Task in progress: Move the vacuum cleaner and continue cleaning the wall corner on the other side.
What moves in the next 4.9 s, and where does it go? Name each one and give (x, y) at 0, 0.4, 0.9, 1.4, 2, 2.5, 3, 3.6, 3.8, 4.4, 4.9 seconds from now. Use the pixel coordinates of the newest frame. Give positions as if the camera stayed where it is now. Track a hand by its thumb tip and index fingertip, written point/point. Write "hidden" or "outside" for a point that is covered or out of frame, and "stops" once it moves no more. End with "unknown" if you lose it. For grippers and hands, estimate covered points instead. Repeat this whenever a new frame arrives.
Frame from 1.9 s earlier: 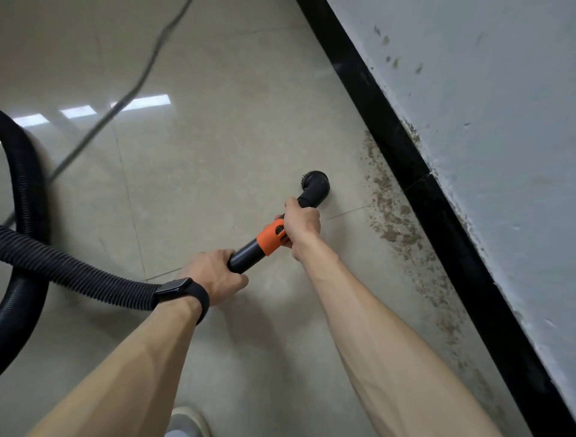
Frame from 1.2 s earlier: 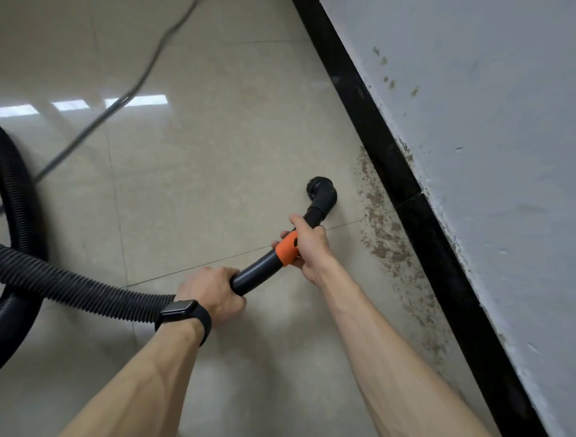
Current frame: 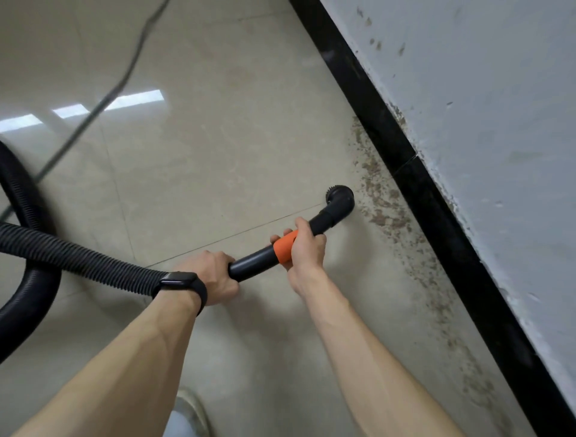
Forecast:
black vacuum hose with orange collar and brush nozzle: (284, 248) (313, 208) (331, 194) (329, 178) (303, 136) (325, 165) (307, 228) (317, 269) (315, 265) (315, 249) (315, 241)
left hand: (230, 284)/(229, 281) (271, 251)/(272, 246) (300, 228)/(296, 215) (302, 211)/(299, 207) (300, 190)/(298, 190) (305, 220)/(301, 219) (261, 280)/(259, 275) (265, 301)/(264, 294) (263, 298)/(262, 292) (265, 284)/(265, 277) (268, 278)/(267, 273)
right hand: (296, 221)/(301, 227) (307, 187)/(308, 196) (326, 177)/(334, 180) (327, 158)/(331, 160) (298, 126)/(312, 127) (317, 157)/(328, 159) (297, 223)/(308, 221) (321, 258)/(332, 258) (322, 254)/(335, 253) (319, 239)/(332, 235) (317, 229)/(330, 225)

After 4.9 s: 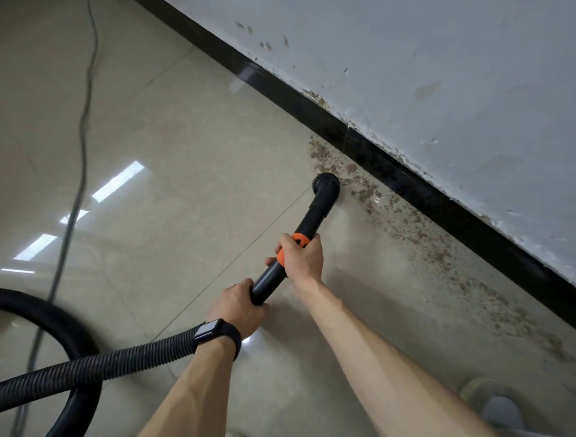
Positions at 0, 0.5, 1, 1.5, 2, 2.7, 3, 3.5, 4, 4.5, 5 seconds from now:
black vacuum hose with orange collar and brush nozzle: (287, 250) (285, 246) (287, 231) (285, 216) (286, 201) (264, 171) (253, 159) (283, 188) (289, 233) (302, 277) (317, 297)
left hand: (260, 302)/(256, 297) (261, 296)/(257, 293) (267, 277)/(260, 276) (266, 265)/(262, 263) (269, 253)/(267, 247) (263, 228)/(260, 227) (261, 219)/(259, 220) (279, 247)/(275, 244) (272, 288)/(271, 283) (264, 321)/(263, 320) (270, 328)/(269, 326)
right hand: (281, 240)/(294, 229) (279, 238)/(290, 226) (280, 222)/(288, 214) (278, 209)/(287, 205) (281, 194)/(287, 193) (259, 165)/(269, 166) (242, 155)/(259, 158) (276, 184)/(287, 185) (283, 226)/(292, 225) (302, 265)/(311, 264) (325, 279)/(332, 277)

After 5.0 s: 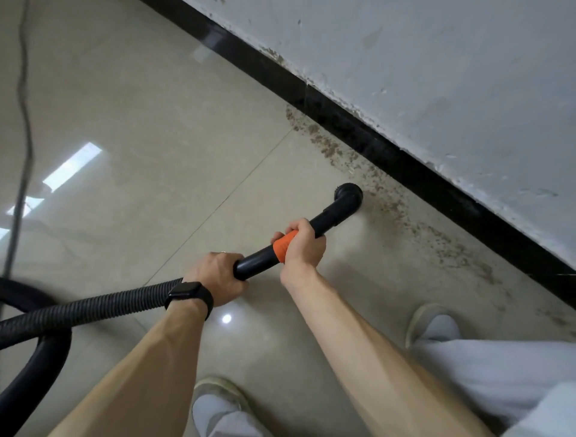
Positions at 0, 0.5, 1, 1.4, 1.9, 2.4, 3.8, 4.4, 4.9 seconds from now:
black vacuum hose with orange collar and brush nozzle: (284, 246) (282, 233) (275, 221) (271, 212) (264, 197) (262, 181) (258, 200) (253, 177) (263, 161)
left hand: (241, 279)/(240, 276) (241, 267)/(242, 261) (240, 258)/(238, 254) (239, 249)/(237, 248) (245, 236)/(235, 237) (238, 228)/(234, 210) (244, 242)/(234, 236) (235, 229)/(219, 219) (257, 221)/(249, 210)
right hand: (290, 228)/(297, 227) (285, 213)/(289, 214) (272, 200)/(276, 200) (267, 192)/(271, 192) (260, 177)/(265, 176) (261, 159)/(268, 161) (259, 180)/(268, 181) (236, 176)/(249, 175) (255, 161)/(270, 159)

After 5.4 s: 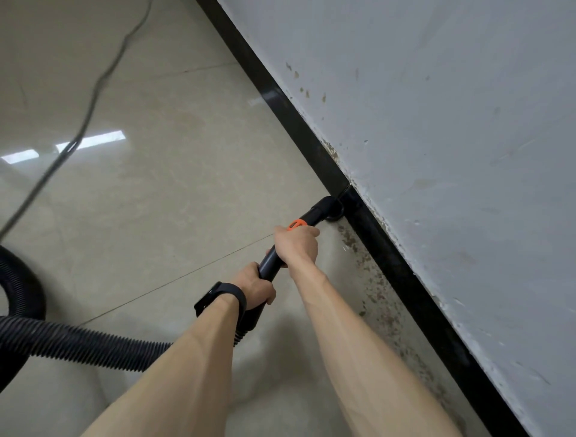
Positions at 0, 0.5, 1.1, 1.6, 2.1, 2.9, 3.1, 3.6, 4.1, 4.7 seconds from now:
black vacuum hose with orange collar and brush nozzle: (291, 233) (279, 254) (294, 254) (300, 252) (285, 259) (309, 290) (311, 287) (292, 295) (308, 307) (308, 290)
left hand: (269, 295)/(263, 279) (229, 305)/(235, 289) (240, 295)/(243, 284) (254, 301)/(255, 288) (231, 300)/(234, 289) (258, 324)/(258, 311) (261, 320)/(260, 308) (245, 329)/(248, 312) (261, 334)/(265, 316) (263, 318)/(268, 302)
right hand: (275, 230)/(291, 232) (272, 251)/(286, 256) (285, 250)/(298, 255) (290, 249)/(306, 252) (284, 253)/(295, 255) (307, 279)/(315, 277) (311, 277)/(319, 276) (292, 285)/(300, 285) (307, 296)/(316, 295) (307, 280)/(316, 280)

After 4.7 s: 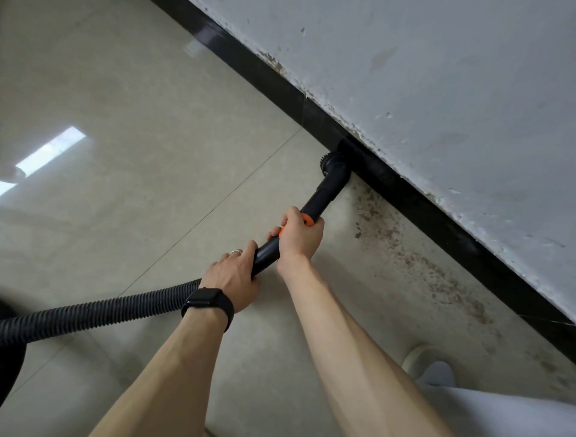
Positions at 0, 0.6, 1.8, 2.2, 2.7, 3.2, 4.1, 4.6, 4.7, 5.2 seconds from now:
black vacuum hose with orange collar and brush nozzle: (291, 230) (282, 231) (303, 243) (295, 234) (268, 211) (262, 300) (288, 273) (298, 260) (301, 258) (297, 242)
left hand: (253, 272)/(253, 254) (239, 279)/(241, 264) (261, 279)/(262, 263) (254, 270)/(253, 257) (239, 259)/(243, 249) (217, 322)/(224, 312) (245, 295)/(249, 286) (254, 284)/(259, 274) (256, 281)/(262, 273) (257, 272)/(261, 261)
right hand: (287, 220)/(296, 217) (275, 221)/(285, 220) (301, 233)/(313, 232) (293, 222)/(306, 220) (270, 191)/(286, 191) (275, 277)/(284, 276) (293, 249)/(305, 251) (304, 236)/(315, 237) (306, 234)/(317, 235) (299, 218)/(310, 219)

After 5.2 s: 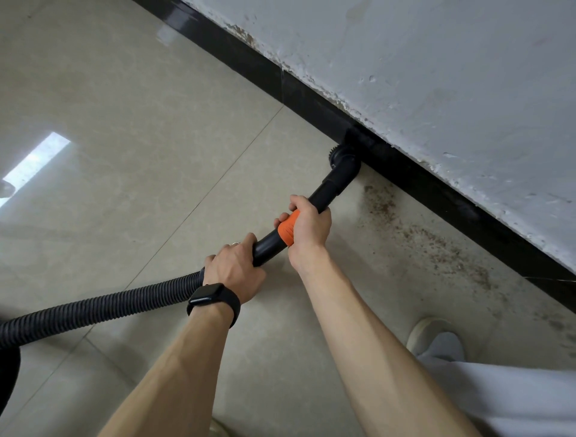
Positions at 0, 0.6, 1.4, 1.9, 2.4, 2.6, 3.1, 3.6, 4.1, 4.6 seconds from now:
black vacuum hose with orange collar and brush nozzle: (289, 228) (269, 279) (285, 285) (292, 268) (300, 256) (305, 250) (297, 230) (281, 223) (280, 318) (323, 329)
left hand: (250, 263)/(254, 252) (220, 305)/(226, 295) (234, 308)/(240, 299) (242, 295)/(248, 286) (249, 281)/(255, 273) (255, 277)/(260, 268) (253, 265)/(259, 256) (242, 271)/(247, 260) (220, 328)/(228, 322) (260, 334)/(267, 331)
right hand: (288, 203)/(300, 202) (278, 247)/(285, 253) (293, 253)/(300, 257) (299, 237)/(305, 242) (305, 223)/(312, 228) (310, 218)/(315, 223) (303, 200)/(312, 204) (285, 187)/(292, 191) (309, 290)/(311, 298) (352, 302)/(349, 310)

